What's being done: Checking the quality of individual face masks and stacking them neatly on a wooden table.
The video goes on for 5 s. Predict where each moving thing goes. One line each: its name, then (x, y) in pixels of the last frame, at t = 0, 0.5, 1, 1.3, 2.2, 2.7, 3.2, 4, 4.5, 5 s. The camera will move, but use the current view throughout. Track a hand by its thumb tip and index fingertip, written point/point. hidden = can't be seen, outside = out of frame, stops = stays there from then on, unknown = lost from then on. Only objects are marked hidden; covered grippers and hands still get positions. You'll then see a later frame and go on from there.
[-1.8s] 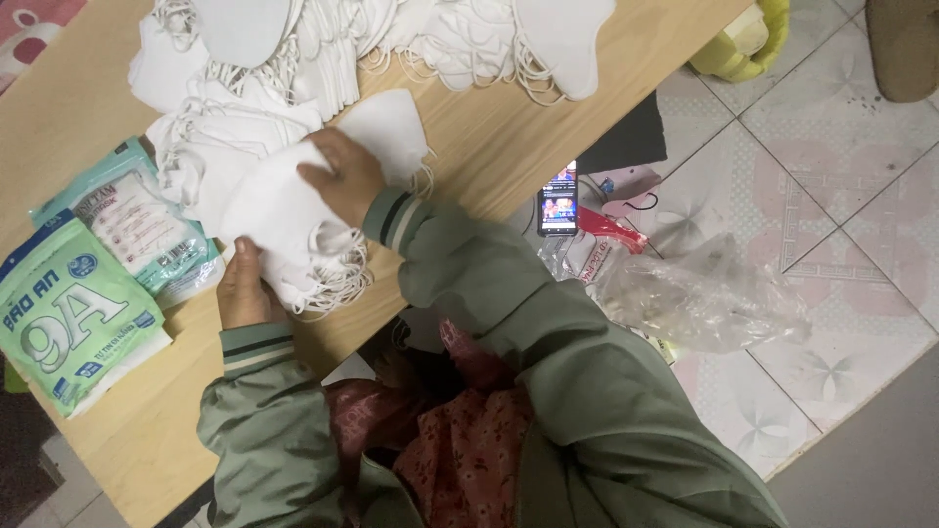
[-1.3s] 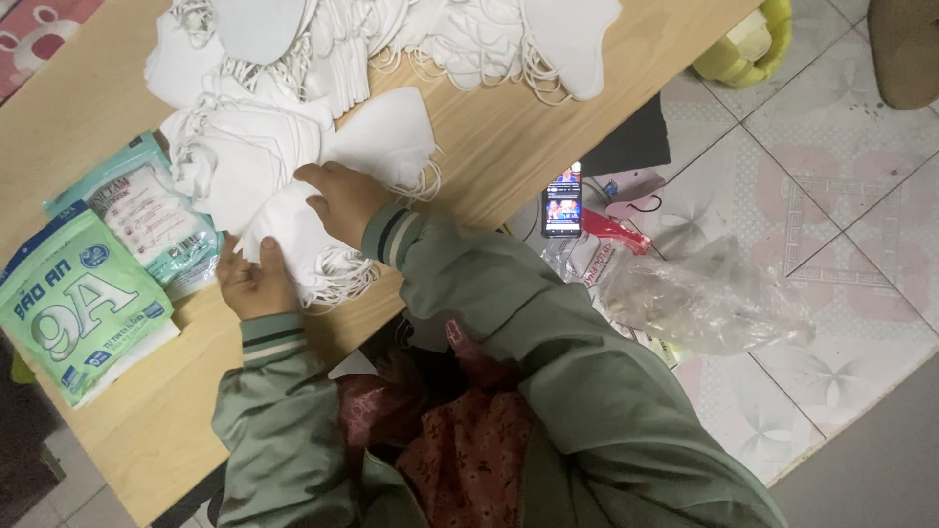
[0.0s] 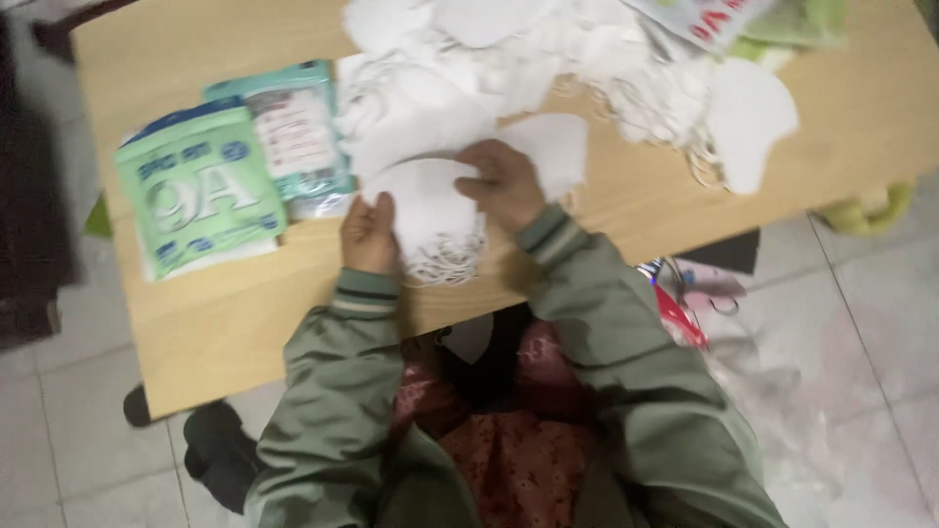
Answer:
stack of white face masks: (436, 235) (428, 236) (426, 232) (400, 216) (432, 210) (431, 216) (428, 213) (432, 232) (436, 232) (435, 224)
white face mask: (428, 198) (416, 203) (408, 203) (379, 191) hidden hidden hidden hidden hidden hidden
white face mask: hidden hidden hidden (483, 147) (515, 156) (539, 144) (521, 127) (420, 180) (429, 183) (424, 192)
left hand: (384, 200)/(385, 189) (364, 201)/(352, 178) (340, 201)/(351, 188) (321, 205)/(329, 191) (367, 198)/(370, 184) (380, 202)/(385, 179) (376, 194)/(383, 177) (380, 201)/(359, 167) (355, 192)/(364, 172) (378, 199)/(377, 175)
right hand: (458, 175)/(461, 147) (453, 187)/(460, 164) (458, 190)/(460, 176) (526, 124)/(525, 118) (535, 119)/(552, 102) (565, 132)/(587, 108) (559, 113)/(562, 110) (468, 167)/(468, 165) (477, 158)/(476, 156) (528, 130)/(540, 117)

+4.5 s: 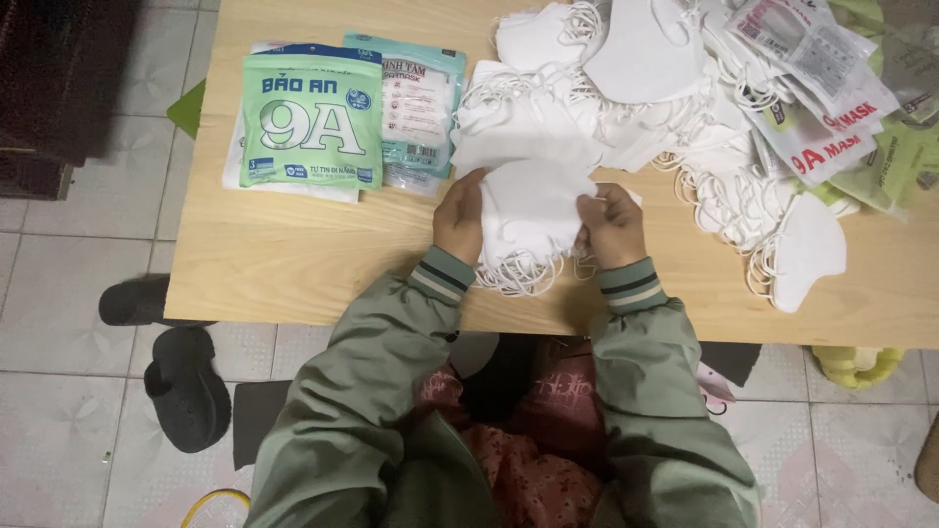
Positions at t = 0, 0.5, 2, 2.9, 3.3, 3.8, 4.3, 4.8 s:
white face mask: hidden (597, 213) (534, 194) (529, 208) (530, 207) (522, 207) hidden hidden
white face mask: hidden hidden (620, 198) (603, 209) (606, 204) (604, 181) (533, 192) (529, 187)
white face mask: hidden hidden hidden hidden hidden hidden (623, 201) (602, 204)
left hand: (471, 182)/(479, 167) (482, 196)/(490, 175) (499, 187)/(490, 180) (489, 189)/(492, 184) (490, 191)/(493, 186) (493, 192)/(494, 186) (501, 188)/(500, 177) (484, 184)/(492, 174)
right hand: (584, 198)/(583, 195) (630, 193)/(642, 186) (576, 196)/(580, 195) (611, 215)/(642, 194) (640, 204)/(650, 196) (646, 186)/(648, 186) (568, 192)/(571, 190) (622, 205)/(653, 189)

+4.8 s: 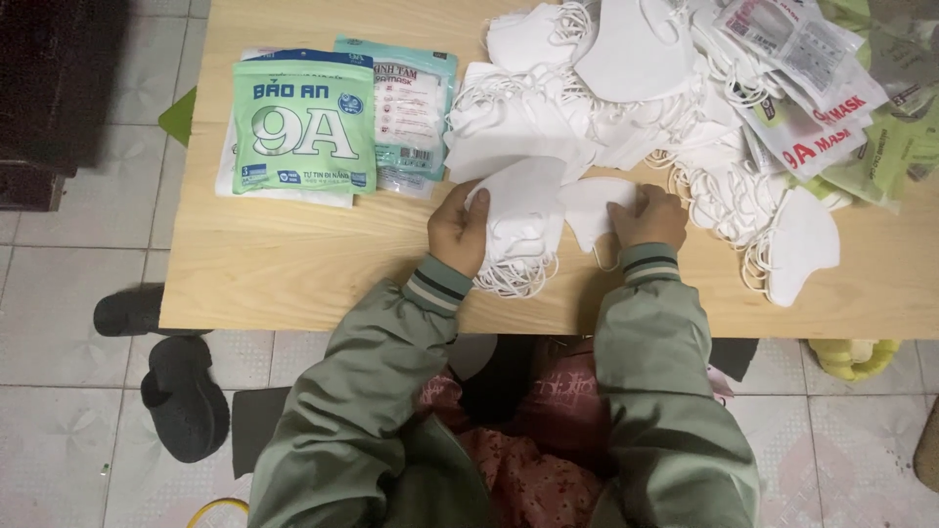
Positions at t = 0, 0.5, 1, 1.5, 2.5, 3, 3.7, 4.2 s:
stack of white face masks: (519, 243) (515, 243) (515, 247) (521, 251) (548, 226) (642, 202) (639, 205) (668, 203)
white face mask: (521, 191) (520, 191) (500, 196) hidden hidden hidden hidden hidden
white face mask: (596, 205) (599, 205) (566, 187) (530, 196) (481, 187) (489, 201) (526, 237) (528, 232)
left hand: (476, 189)/(484, 178) (468, 184)/(480, 178) (472, 185)/(480, 180) (480, 189)/(486, 184) (430, 179)/(399, 156) (434, 189)/(418, 169) (496, 215)/(495, 180) (492, 210)/(498, 196)
right hand: (616, 206)/(646, 190) (626, 207)/(636, 199) (598, 183)/(612, 169) (564, 193)/(578, 171) (473, 259)/(469, 230) (572, 250)/(582, 212) (642, 201)/(664, 172) (659, 186)/(657, 182)

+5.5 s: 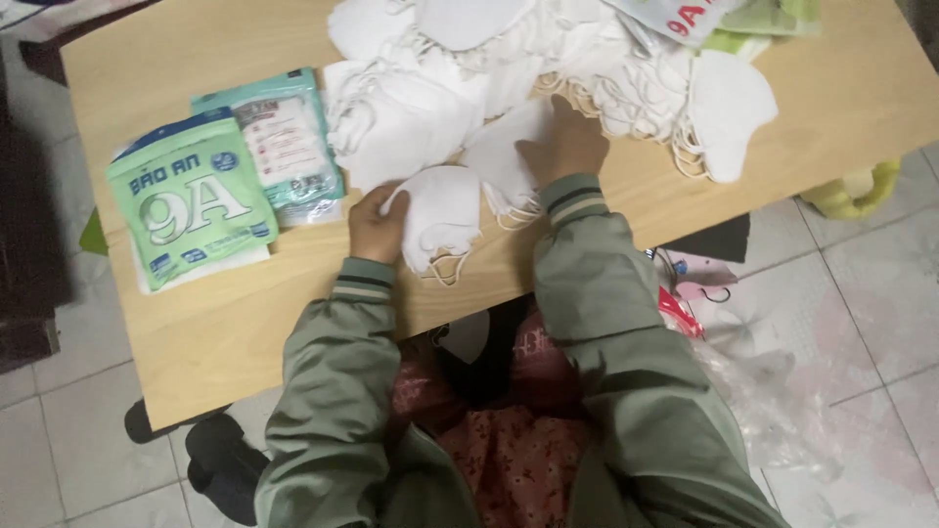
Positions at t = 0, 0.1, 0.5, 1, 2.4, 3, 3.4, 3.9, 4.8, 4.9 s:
white face mask: (511, 144) (510, 143) (509, 140) (445, 183) (432, 201) (430, 199) hidden hidden hidden hidden
white face mask: hidden hidden hidden (534, 126) (512, 146) (492, 140) (433, 177) (423, 187) (431, 187) (432, 187)
left hand: (405, 193)/(406, 185) (403, 193)/(404, 184) (391, 188)/(393, 182) (390, 187)/(393, 177) (389, 192)/(387, 170) (385, 190)/(387, 173) (396, 185)/(388, 171) (388, 191)/(383, 169) (393, 190)/(394, 172) (394, 189)/(393, 172)
right hand: (520, 148)/(556, 100) (536, 140)/(549, 113) (555, 102)/(557, 89) (485, 144)/(484, 130) (536, 145)/(562, 105) (534, 117)/(538, 115) (465, 153)/(467, 150) (542, 113)/(562, 87) (538, 142)/(571, 109) (541, 140)/(570, 108)

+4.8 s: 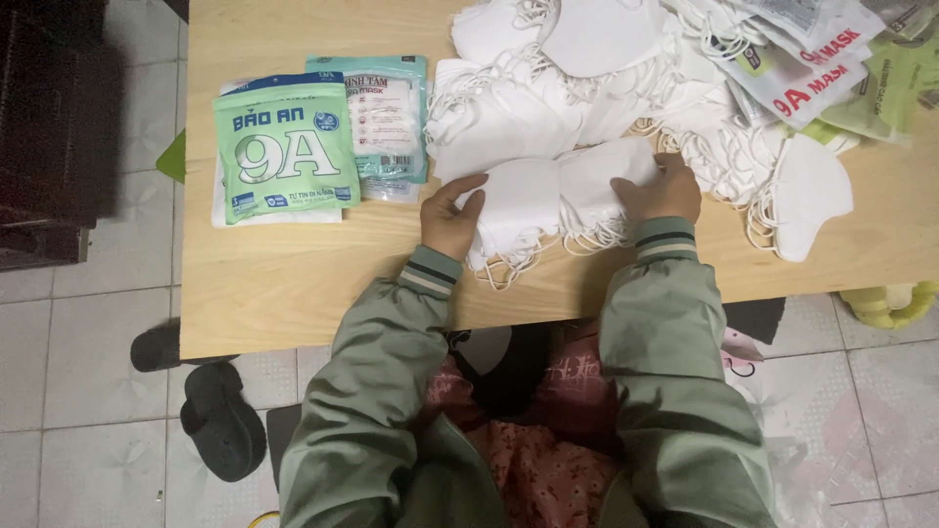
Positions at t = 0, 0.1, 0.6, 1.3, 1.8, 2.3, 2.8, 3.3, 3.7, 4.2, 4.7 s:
white face mask: (603, 176) (603, 176) (607, 171) (589, 147) (514, 183) (512, 204) (503, 203) hidden hidden hidden hidden
white face mask: hidden hidden hidden hidden (623, 165) (593, 178) (598, 159) (530, 188) (519, 194) (507, 203) (505, 203)
white face mask: hidden hidden hidden hidden hidden hidden hidden (622, 161) (622, 161) (598, 176) (603, 168)
left hand: (478, 191)/(483, 174) (479, 190)/(482, 174) (480, 190)/(484, 174) (482, 187)/(484, 174) (475, 180)/(480, 172) (477, 189)/(483, 183) (474, 189)/(468, 178) (474, 181)/(484, 175) (485, 178)/(487, 172) (466, 175)/(460, 168) (465, 191)/(472, 163)
right hand: (621, 180)/(659, 158) (624, 180)/(659, 157) (648, 161)/(661, 148) (629, 152)/(637, 143) (549, 174)/(556, 166) (608, 187)/(643, 153) (639, 153)/(642, 157) (575, 174)/(577, 174) (555, 186)/(557, 184) (622, 177)/(662, 149) (648, 156)/(654, 147)

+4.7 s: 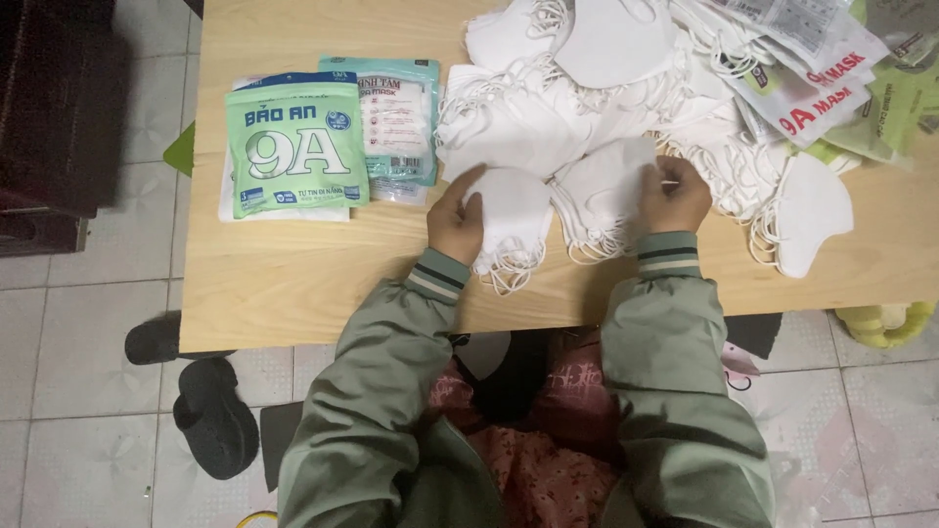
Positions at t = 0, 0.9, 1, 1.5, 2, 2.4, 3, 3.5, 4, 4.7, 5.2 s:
white face mask: (607, 177) (523, 190) (513, 193) (512, 194) (512, 193) (512, 194) (513, 194) hidden hidden hidden hidden
white face mask: hidden (604, 176) (604, 176) (597, 184) (597, 184) (598, 185) (598, 173) (527, 184) (506, 190) (499, 188) hidden
white face mask: hidden hidden hidden hidden hidden hidden hidden hidden (593, 189) (600, 184) (545, 188)
left hand: (472, 195)/(480, 167) (483, 195)/(489, 175) (481, 193)/(486, 173) (479, 193)/(486, 172) (479, 191)/(486, 172) (481, 190)/(486, 172) (481, 189)/(486, 173) (499, 193)/(502, 180) (488, 189)/(496, 176) (487, 188)/(494, 176) (496, 191)/(499, 177)
right hand: (653, 168)/(659, 159) (559, 185)/(561, 182) (594, 170)/(599, 163) (621, 188)/(661, 157) (638, 182)/(655, 154) (635, 192)/(648, 175) (645, 163)/(653, 160) (579, 178)/(582, 166) (631, 168)/(646, 155) (649, 165)/(652, 152) (596, 167)/(596, 160)

